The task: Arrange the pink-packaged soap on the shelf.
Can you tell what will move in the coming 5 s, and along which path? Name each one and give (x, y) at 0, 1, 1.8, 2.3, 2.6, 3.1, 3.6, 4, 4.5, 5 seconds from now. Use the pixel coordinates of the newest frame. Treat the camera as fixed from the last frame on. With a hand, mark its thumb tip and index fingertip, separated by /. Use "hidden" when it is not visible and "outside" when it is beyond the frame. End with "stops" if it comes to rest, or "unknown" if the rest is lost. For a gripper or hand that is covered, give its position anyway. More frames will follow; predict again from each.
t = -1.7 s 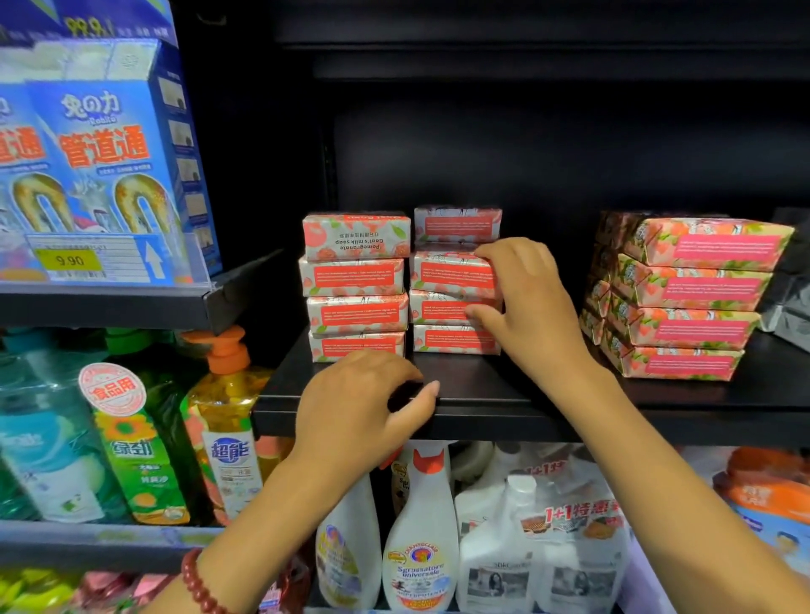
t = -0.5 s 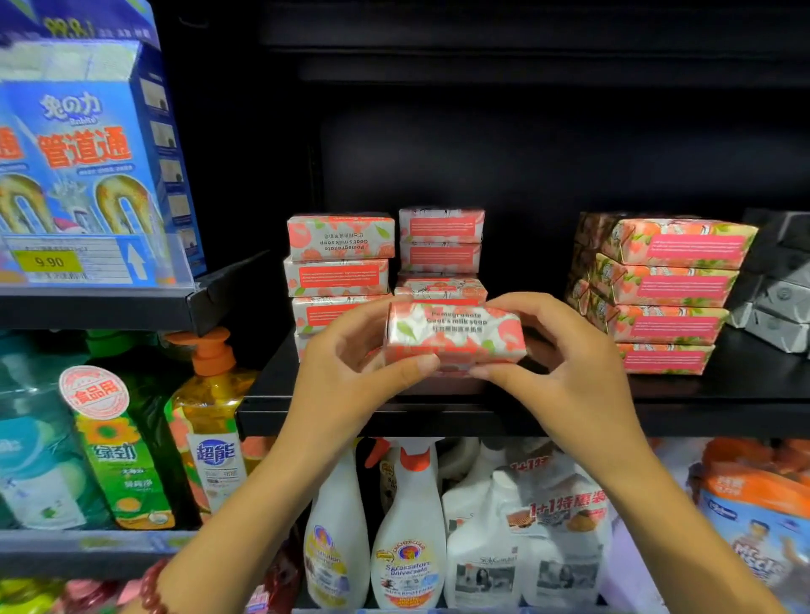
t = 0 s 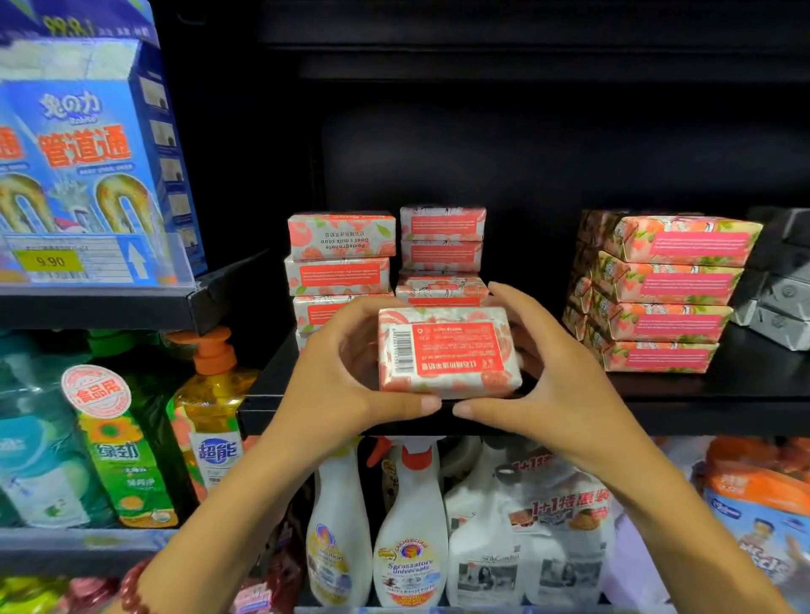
pink and white wrapped soap bar: (448, 352) (355, 369) (339, 363) (337, 361) (337, 350) (330, 360) stops
pink and white wrapped soap bar: (442, 291) (442, 291) (442, 291) (442, 291) (442, 291) (437, 299) (442, 307) (432, 334) (448, 334) (433, 361)
left hand: (437, 411)/(415, 313) (372, 409)/(346, 335) (362, 395)/(348, 355) (341, 395)/(330, 359) (346, 380)/(331, 349) (396, 387)/(375, 381) (394, 379)/(392, 383) (409, 338)/(416, 354) (424, 371)/(403, 315) (432, 409)/(398, 326)
right hand: (446, 409)/(473, 291) (421, 417)/(425, 351) (430, 417)/(434, 385) (432, 415)/(435, 384) (430, 417)/(434, 387) (437, 327)/(448, 263) (454, 321)/(465, 282) (454, 346)/(452, 317) (459, 360)/(470, 287) (441, 394)/(455, 317)

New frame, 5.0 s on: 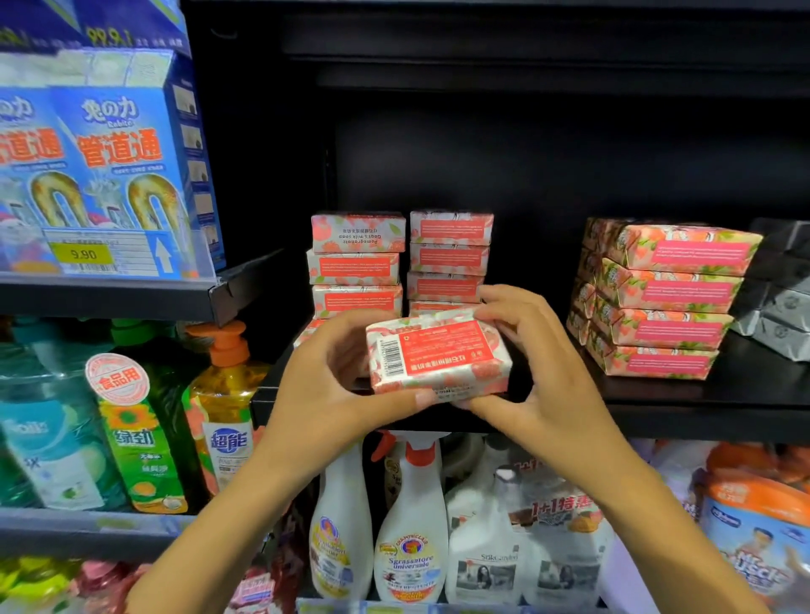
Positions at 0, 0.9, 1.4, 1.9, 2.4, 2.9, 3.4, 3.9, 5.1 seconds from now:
pink and white wrapped soap bar: (439, 356) (419, 361) (354, 317) (348, 316) stops
pink and white wrapped soap bar: (445, 308) (445, 308) (445, 308) (445, 308) (449, 336) (461, 346) (447, 344) (457, 352) (429, 348)
left hand: (437, 403)/(406, 324) (416, 412)/(390, 330) (354, 336)/(331, 288) (349, 329)/(317, 287) (417, 393)/(412, 393) (411, 374)/(414, 366) (436, 365)/(421, 330) (451, 396)/(422, 320) (412, 384)/(388, 314)
right hand: (445, 390)/(461, 317) (442, 376)/(449, 344) (425, 422)/(422, 380) (427, 390)/(424, 353) (441, 367)/(445, 316) (440, 378)/(463, 301) (446, 386)/(474, 271) (491, 362)/(479, 329) (458, 362)/(471, 313)

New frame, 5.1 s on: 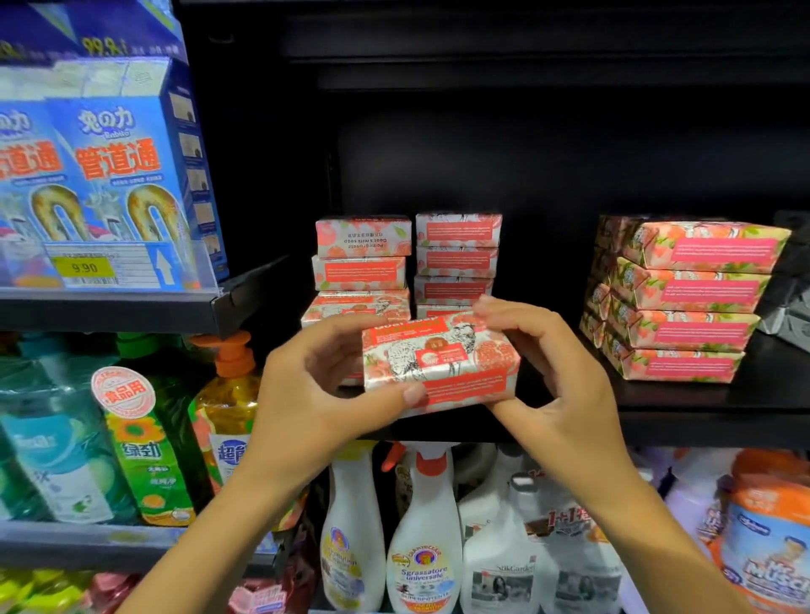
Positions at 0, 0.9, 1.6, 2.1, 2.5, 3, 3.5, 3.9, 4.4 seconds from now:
pink and white wrapped soap bar: (439, 362) (362, 285) stops
pink and white wrapped soap bar: (458, 229) (458, 229) (458, 229) (472, 246) (449, 321) (446, 329) (448, 349) (438, 356) (440, 337)
left hand: (422, 397)/(395, 323) (344, 297)/(317, 264) (446, 405)/(429, 400) (447, 406)/(433, 397) (402, 290)/(427, 318) (422, 356)/(415, 313) (443, 407)/(411, 311) (432, 382)/(414, 305) (426, 390)/(396, 300)
right hand: (470, 372)/(481, 320) (455, 417)/(450, 395) (463, 256)/(477, 217) (488, 262)/(497, 228) (473, 315)/(474, 287) (465, 357)/(489, 260) (470, 365)/(488, 296) (460, 378)/(465, 301) (475, 340)/(488, 314)

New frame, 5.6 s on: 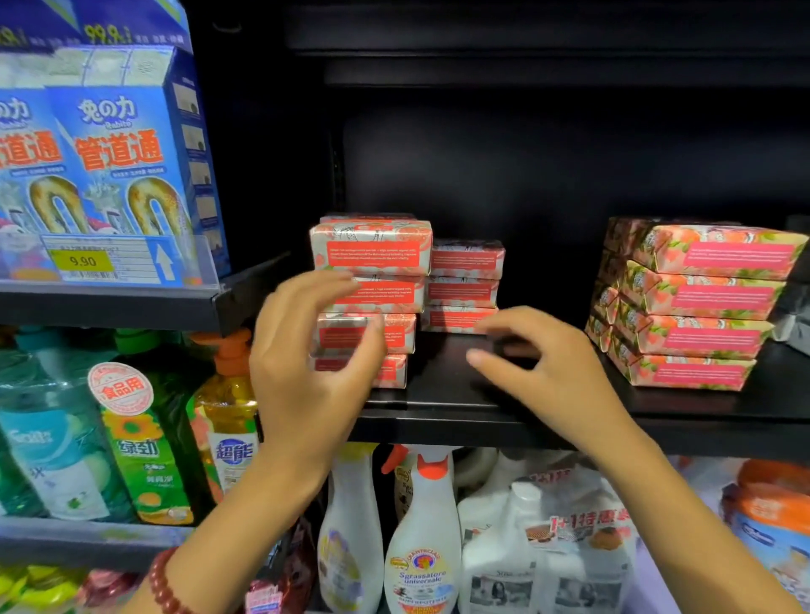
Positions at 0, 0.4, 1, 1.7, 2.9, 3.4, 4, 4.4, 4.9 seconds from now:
pink and white wrapped soap bar: (464, 260) (466, 258) (502, 293) (489, 362) (492, 358) (392, 379) (353, 395) (358, 380) (354, 371)
left hand: (376, 311)/(356, 283) (457, 406)/(440, 400) (447, 378)/(445, 373) (452, 392)/(444, 341) (465, 392)/(431, 287) (393, 411)/(361, 334) (352, 412)/(334, 362) (356, 396)/(335, 350) (361, 383)/(328, 337)
right hand: (469, 353)/(468, 327) (462, 290)/(477, 259) (516, 314)/(535, 275) (504, 389)/(510, 290) (491, 376)/(525, 330) (467, 415)/(471, 356) (454, 434)/(458, 388) (457, 428)/(460, 390) (469, 350)/(472, 317)

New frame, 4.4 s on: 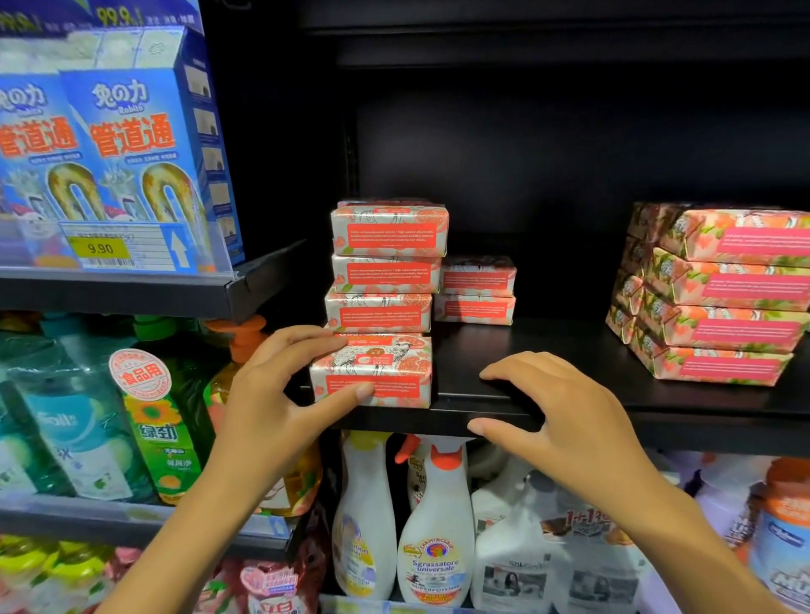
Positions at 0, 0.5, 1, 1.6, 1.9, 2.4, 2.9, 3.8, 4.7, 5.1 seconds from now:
pink and white wrapped soap bar: (372, 370) (368, 360) (356, 374) stops
pink and white wrapped soap bar: (477, 276) (477, 276) (477, 282) (523, 327) (503, 344) (509, 357) (485, 365) (403, 333) (360, 325) (360, 325)
left hand: (370, 386)/(349, 339) (375, 373)/(341, 326) (494, 418)/(483, 398) (478, 338)/(476, 345) (475, 347)/(467, 338) (503, 387)/(468, 302) (487, 405)/(466, 312) (395, 377)/(351, 284) (370, 344)/(356, 316) (506, 414)/(488, 390)
right hand: (472, 420)/(476, 381) (485, 341)/(488, 307) (498, 293)/(489, 259) (551, 342)/(559, 300) (526, 369)/(530, 324) (522, 368)/(549, 317) (495, 425)/(521, 274) (461, 371)/(471, 307) (464, 387)/(463, 371) (466, 326)/(471, 286)

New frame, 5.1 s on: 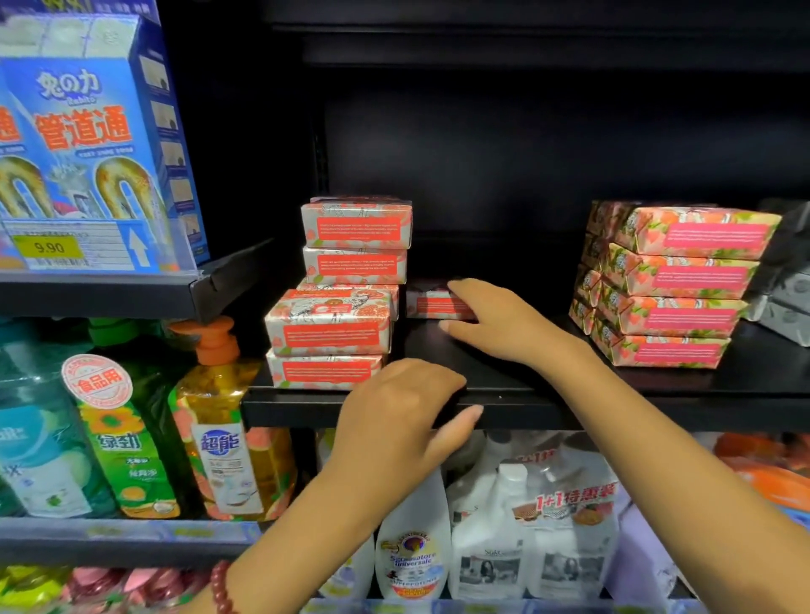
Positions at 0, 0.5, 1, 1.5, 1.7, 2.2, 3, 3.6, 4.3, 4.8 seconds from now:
pink and white wrapped soap bar: (444, 300) (468, 333) (502, 319) (502, 325) (506, 327) (526, 351) (522, 367) (474, 329) (448, 318) (439, 319)
left hand: (477, 404)/(460, 383) (474, 406)/(459, 389) (504, 377)/(446, 284) (486, 359)/(462, 305) (490, 369)/(460, 305) (517, 401)/(485, 305) (517, 413)/(481, 318) (475, 413)/(463, 389) (473, 415)/(462, 389) (402, 417)/(393, 401)
right hand: (438, 322)/(442, 282) (462, 339)/(466, 308) (487, 350)/(509, 277) (489, 372)/(538, 236) (509, 348)/(522, 284) (511, 413)/(532, 284) (523, 419)/(519, 292) (468, 346)/(474, 297) (457, 320)/(456, 289) (389, 291)/(393, 267)

